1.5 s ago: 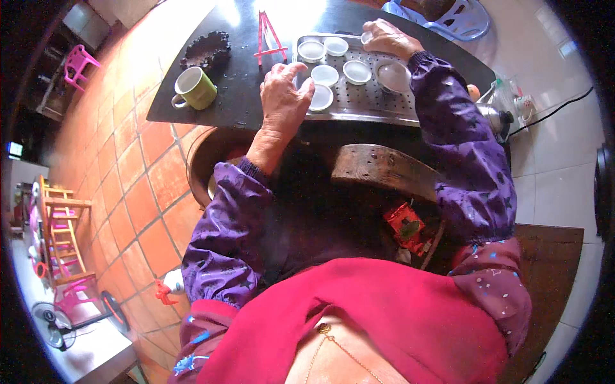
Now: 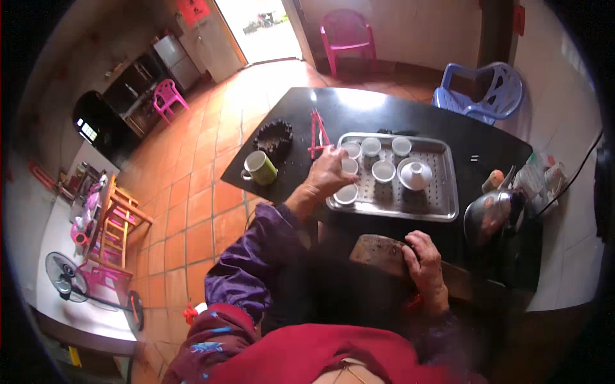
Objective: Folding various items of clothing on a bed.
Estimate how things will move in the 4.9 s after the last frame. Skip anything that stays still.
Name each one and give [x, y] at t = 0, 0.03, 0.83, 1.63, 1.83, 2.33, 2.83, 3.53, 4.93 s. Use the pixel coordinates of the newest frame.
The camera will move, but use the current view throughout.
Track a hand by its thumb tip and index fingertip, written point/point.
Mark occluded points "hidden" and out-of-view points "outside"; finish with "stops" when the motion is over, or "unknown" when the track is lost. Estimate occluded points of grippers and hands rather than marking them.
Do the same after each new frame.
small white teacup: [349, 167] [347, 167] [336, 184] [359, 170] stops
small white teacup: [346, 193] [346, 193] [346, 193] [346, 193] [346, 193] [346, 193] [351, 182] [358, 158] [349, 192]
white gaiwan lid: [416, 174] [416, 174] [416, 174] [416, 174] [416, 174] [416, 174] [416, 174] hidden [425, 152]
left hand: [356, 180]/[347, 155] [354, 181]/[345, 155] [331, 191]/[338, 172] [362, 179]/[355, 163] [366, 182]/[360, 166] [341, 190]/[341, 181] [352, 171]/[353, 170] [360, 155]/[359, 157] [301, 192]/[303, 188]
right hand: [408, 249]/[411, 238] [408, 249]/[411, 238] [407, 247]/[410, 237] [408, 250]/[411, 240] [409, 249]/[410, 239] [358, 193]/[359, 189] [361, 169]/[361, 175] [367, 151]/[358, 140] [432, 147]/[433, 142]

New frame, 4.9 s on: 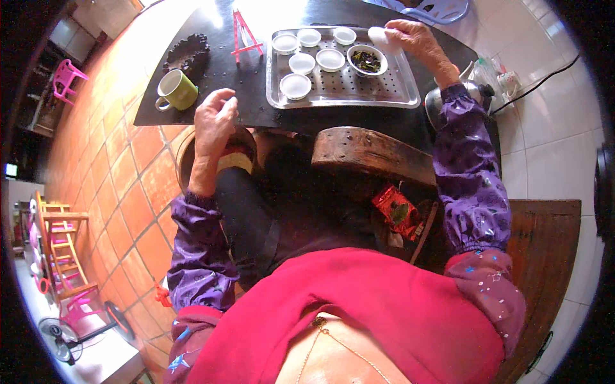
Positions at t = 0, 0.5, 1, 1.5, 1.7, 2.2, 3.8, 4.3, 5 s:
white gaiwan lid: [381, 38] [364, 58] [365, 60] [365, 60] [365, 60] [365, 60] hidden hidden hidden
left hand: [235, 100]/[235, 95] [201, 143]/[203, 136] [184, 180]/[169, 178] [193, 205]/[162, 201] [195, 203]/[165, 197] [216, 236]/[206, 217] [143, 311]/[151, 315] [67, 251]/[74, 252] [50, 204]/[54, 206]
right hand: [389, 33]/[388, 29] [366, 54]/[366, 44] [375, 55]/[371, 41] [256, 177]/[229, 165] [258, 171]/[241, 152] [272, 178]/[255, 159] [157, 145]/[151, 147] [103, 136]/[105, 134] [90, 118]/[91, 120]

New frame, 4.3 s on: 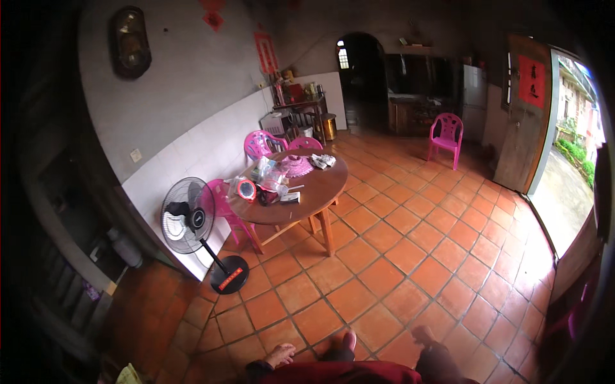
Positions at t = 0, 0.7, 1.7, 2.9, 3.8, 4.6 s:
left hand: [293, 346]/[294, 349] [339, 258]/[338, 262] [321, 219]/[321, 220] [319, 166]/[320, 169] [317, 169]/[307, 170] [303, 199]/[293, 199]
right hand: [411, 341]/[413, 341] [431, 302]/[429, 300] [353, 193]/[352, 193] [319, 166]/[316, 166] [301, 154]/[299, 160] [329, 183]/[313, 178]

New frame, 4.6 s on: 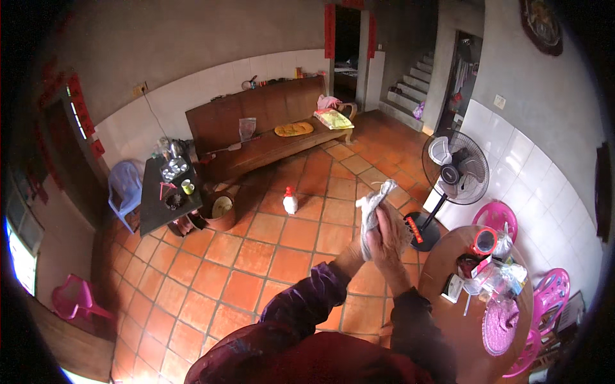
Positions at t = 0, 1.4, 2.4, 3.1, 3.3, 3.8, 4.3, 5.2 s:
grey-white cloth rag: [377, 213] [418, 254] [441, 294] [470, 328] [464, 338] [471, 311] hidden hidden
left hand: [376, 208]/[381, 199] [410, 207]/[399, 197] [405, 313]/[418, 306] [416, 286]/[416, 287] [363, 270]/[359, 272] [304, 278]/[301, 281] [323, 214]/[322, 219] [317, 180]/[319, 186]
right hand: [371, 232]/[382, 208] [401, 257]/[407, 249] [417, 279]/[420, 273] [471, 324]/[475, 321] [441, 346]/[453, 340] [431, 271]/[432, 267] [373, 123]/[367, 129] [383, 63]/[377, 67]

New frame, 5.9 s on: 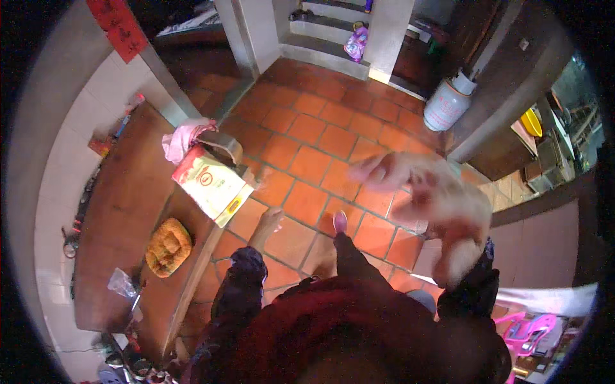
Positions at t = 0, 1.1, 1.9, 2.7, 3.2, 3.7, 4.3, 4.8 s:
left hand: [281, 214]/[281, 214] [246, 109]/[248, 113] [212, 64]/[213, 65] outside outside outside outside [196, 14]/[198, 17]
right hand: [411, 254]/[389, 234] [327, 97]/[329, 101] outside outside outside outside outside outside

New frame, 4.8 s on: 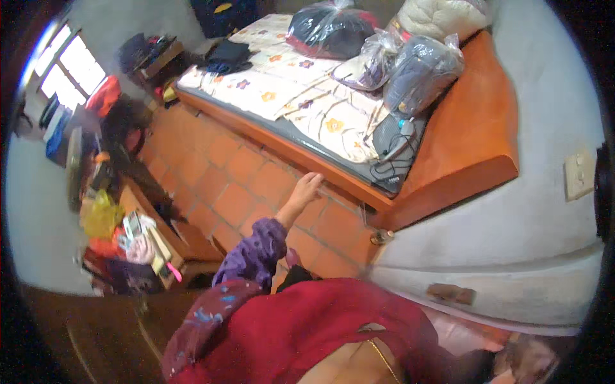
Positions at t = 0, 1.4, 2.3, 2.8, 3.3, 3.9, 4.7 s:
black folded garment: [230, 52] [230, 52] [228, 46] [250, 65] [250, 59] [226, 33] [224, 56]
left hand: [323, 174]/[325, 178] [213, 110]/[215, 117] [225, 58]/[223, 57] [236, 69]/[237, 69] [242, 51]/[249, 54] [220, 25]/[228, 25] [212, 39]/[218, 41]
right hand: [548, 315]/[566, 303] [304, 96]/[305, 97] [228, 51]/[237, 50] [253, 63]/[258, 64] [265, 59]/[274, 63] [242, 34]/[246, 36] [245, 81]/[251, 78]

